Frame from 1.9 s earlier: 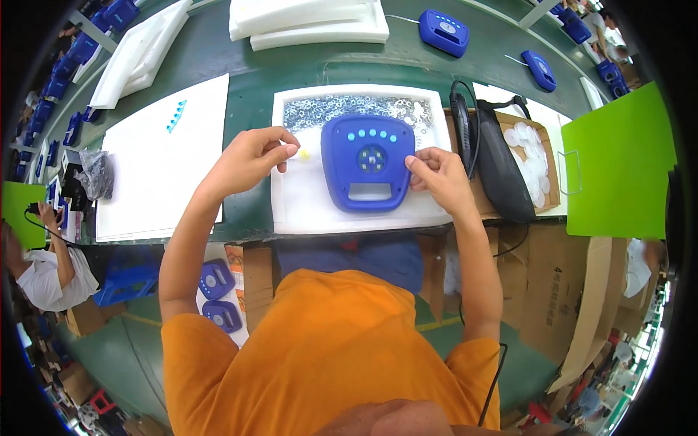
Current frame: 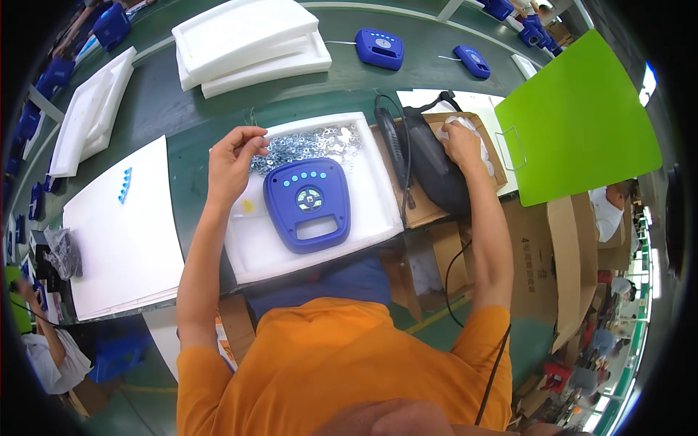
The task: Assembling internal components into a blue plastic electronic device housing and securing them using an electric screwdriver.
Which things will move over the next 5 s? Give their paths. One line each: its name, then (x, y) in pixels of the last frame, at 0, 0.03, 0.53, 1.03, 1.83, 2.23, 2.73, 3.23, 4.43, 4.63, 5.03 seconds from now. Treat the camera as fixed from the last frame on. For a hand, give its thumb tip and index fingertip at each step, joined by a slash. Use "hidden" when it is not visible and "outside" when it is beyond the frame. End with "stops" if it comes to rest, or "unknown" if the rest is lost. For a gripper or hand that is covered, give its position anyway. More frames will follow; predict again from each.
translucent white plastic disc: hidden hidden (358, 171) (311, 198) stops
small metal washer: hidden hidden hidden hidden hidden (333, 178) (319, 195) (314, 199) hidden hidden hidden
small metal nut: (267, 144) (269, 145) (282, 153) (280, 153) (279, 152) (292, 161) (299, 169) (303, 173) (316, 193) (316, 194) (312, 199)
left hand: (258, 137)/(264, 131) (260, 138)/(266, 132) (275, 152)/(275, 150) (274, 153)/(273, 150) (274, 154)/(275, 150) (287, 166)/(287, 161) (292, 174)/(293, 168) (296, 178)/(297, 173) (305, 205)/(309, 198) (305, 207)/(311, 197) (293, 203)/(305, 193)
right hand: (444, 138)/(443, 130) (445, 137)/(444, 130) (368, 162)/(367, 158) (337, 167)/(337, 159) (353, 154)/(357, 150) (336, 177)/(335, 179) (324, 195)/(326, 193) (322, 206)/(321, 202) (342, 201)/(335, 191) (345, 202)/(339, 193) (336, 215)/(329, 202)

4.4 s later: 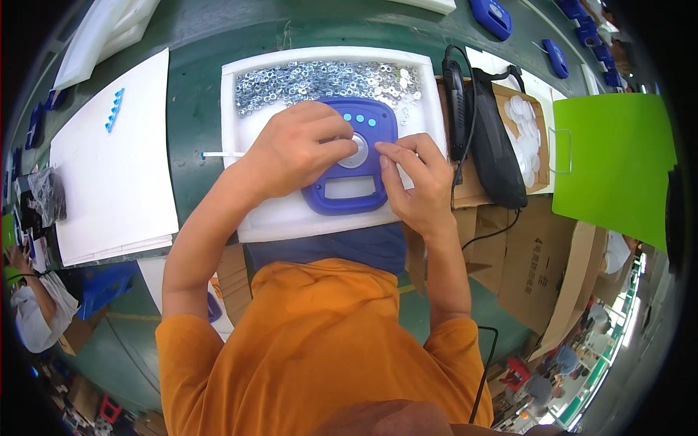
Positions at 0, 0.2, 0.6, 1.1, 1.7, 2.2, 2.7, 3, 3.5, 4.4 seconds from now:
black electric screwdriver: (455, 109) (455, 109) (455, 109) (455, 109) (455, 109) (455, 109) (455, 109) (455, 109) (455, 109) (492, 106)
left hand: (339, 155)/(347, 148) (338, 158)/(348, 148) (323, 149)/(342, 141) (318, 148)/(339, 146) (320, 145)/(337, 144) (320, 145)/(336, 145) (317, 145)/(335, 144) (313, 149)/(332, 145) (312, 146)/(334, 147) (316, 150)/(335, 147)
right hand: (386, 159)/(381, 146) (389, 162)/(385, 150) (375, 176)/(372, 159) (345, 194)/(358, 163) (338, 204)/(354, 173) (338, 203)/(353, 174) stops

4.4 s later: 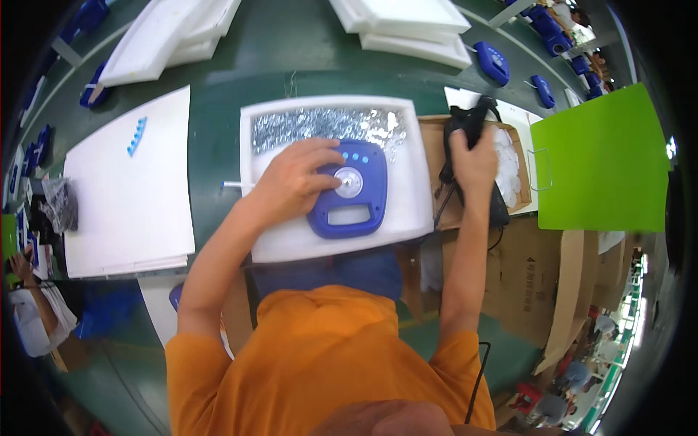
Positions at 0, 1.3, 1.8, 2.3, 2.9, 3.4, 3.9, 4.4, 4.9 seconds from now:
blue plastic device housing: (347, 187) (347, 187) (347, 187) (347, 187) (347, 187) (346, 187) (354, 182) (350, 24) (375, 22)
black electric screwdriver: (467, 136) (382, 152) (371, 147) (391, 145) (448, 139) (448, 152) stops
translucent white plastic disc: (348, 182) (348, 182) (348, 182) (348, 182) (348, 182) (350, 182) (358, 174) (355, 15) (379, 15)
left hand: (319, 184)/(335, 181) (329, 184)/(338, 182) (328, 184)/(337, 182) (323, 182)/(336, 181) (315, 180)/(332, 180) (320, 226)/(325, 217) (319, 233)/(322, 216) (329, 49)/(330, 29) (156, 56)/(154, 45)
right hand: (456, 135)/(472, 130) (341, 161)/(369, 133) (342, 144)/(366, 136) (366, 153)/(384, 111) (434, 127)/(454, 125) (404, 125)/(415, 126) (400, 133)/(402, 133) (392, 136)/(394, 135) (388, 139)/(388, 139)

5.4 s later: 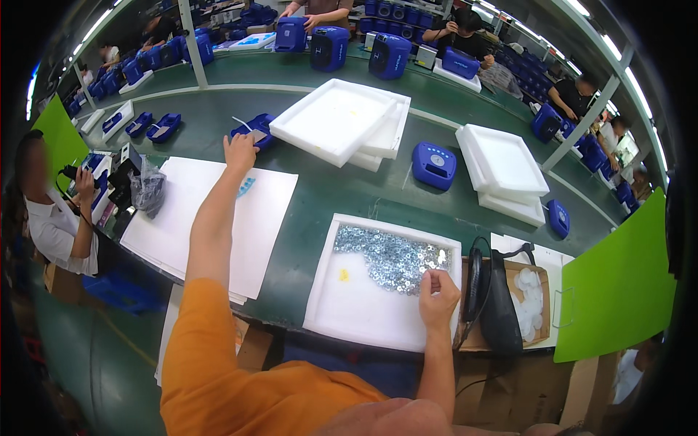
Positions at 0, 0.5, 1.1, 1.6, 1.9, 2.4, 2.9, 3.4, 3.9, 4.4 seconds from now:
blue plastic device housing: (254, 132) (247, 166) (369, 274) (399, 296) stops
translucent white plastic disc: hidden hidden hidden hidden hidden hidden hidden (525, 275) (533, 275) (398, 294)
small metal nut: hidden hidden hidden hidden hidden hidden hidden (375, 242) (379, 249) (392, 272)
left hand: (255, 148)/(250, 140) (242, 137)/(240, 145) (361, 208)/(372, 219) (342, 270)/(342, 270) (349, 256)/(351, 254) (352, 253)/(353, 251) (369, 240)/(368, 239) (372, 243)/(370, 241) (375, 251)/(374, 248) (386, 275)/(387, 270)
right hand: (426, 273)/(426, 275) (418, 269)/(422, 265) (401, 281)/(413, 258) (429, 292)/(427, 299) (420, 295)/(428, 305) (454, 299)/(454, 302) (526, 275)/(529, 273) (532, 277)/(533, 276) (537, 274)/(538, 273) (404, 291)/(405, 285)

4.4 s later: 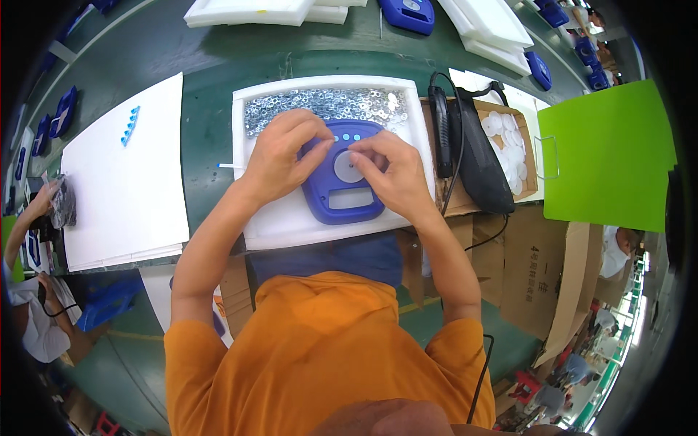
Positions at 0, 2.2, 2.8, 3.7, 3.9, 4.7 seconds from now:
small metal nut: (332, 140) (351, 159) stops
left hand: (325, 145)/(325, 139) (340, 170)/(346, 162) (329, 177)/(335, 167) unknown
right hand: (355, 159)/(355, 151) (374, 175)/(380, 168) (359, 195)/(363, 175) (346, 210)/(353, 182) (347, 208)/(353, 182) (435, 130)/(456, 120)

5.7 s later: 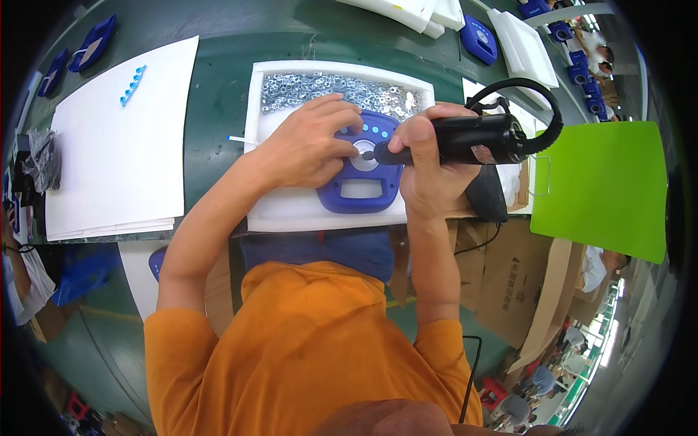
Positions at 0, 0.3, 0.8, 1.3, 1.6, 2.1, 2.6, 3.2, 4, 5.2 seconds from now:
blue plastic device housing: (363, 161) (363, 161) (363, 161) (363, 161) (363, 161) (363, 161) (362, 162) (329, 60) outside outside
blue plastic device housing: (93, 45) (93, 45) (93, 45) (93, 45) (93, 45) (93, 45) (93, 45) (93, 45) (123, 29) (309, 137)
black electric screwdriver: (458, 142) (447, 136) (445, 127) (449, 127) (496, 118) (442, 119) (457, 127) stops
translucent white plastic disc: (364, 155) (364, 155) (364, 155) (364, 155) (364, 155) (364, 155) (370, 156) (331, 46) outside outside
left hand: (331, 158)/(351, 153) (334, 160)/(350, 155) (334, 158)/(349, 155) (333, 157)/(350, 154) (329, 155)/(351, 153) (327, 151)/(348, 152) (338, 199)/(337, 186) (294, 113)/(295, 96) (126, 51)/(120, 40) (293, 41)/(309, 73)
right hand: (407, 123)/(436, 111) (393, 126)/(423, 109) (393, 109)/(414, 108) (392, 116)/(416, 97) (514, 111)/(499, 85) (432, 108)/(453, 110) (405, 99)/(407, 98) (413, 110)/(413, 108) (385, 114)/(388, 114) (365, 136)/(378, 98)

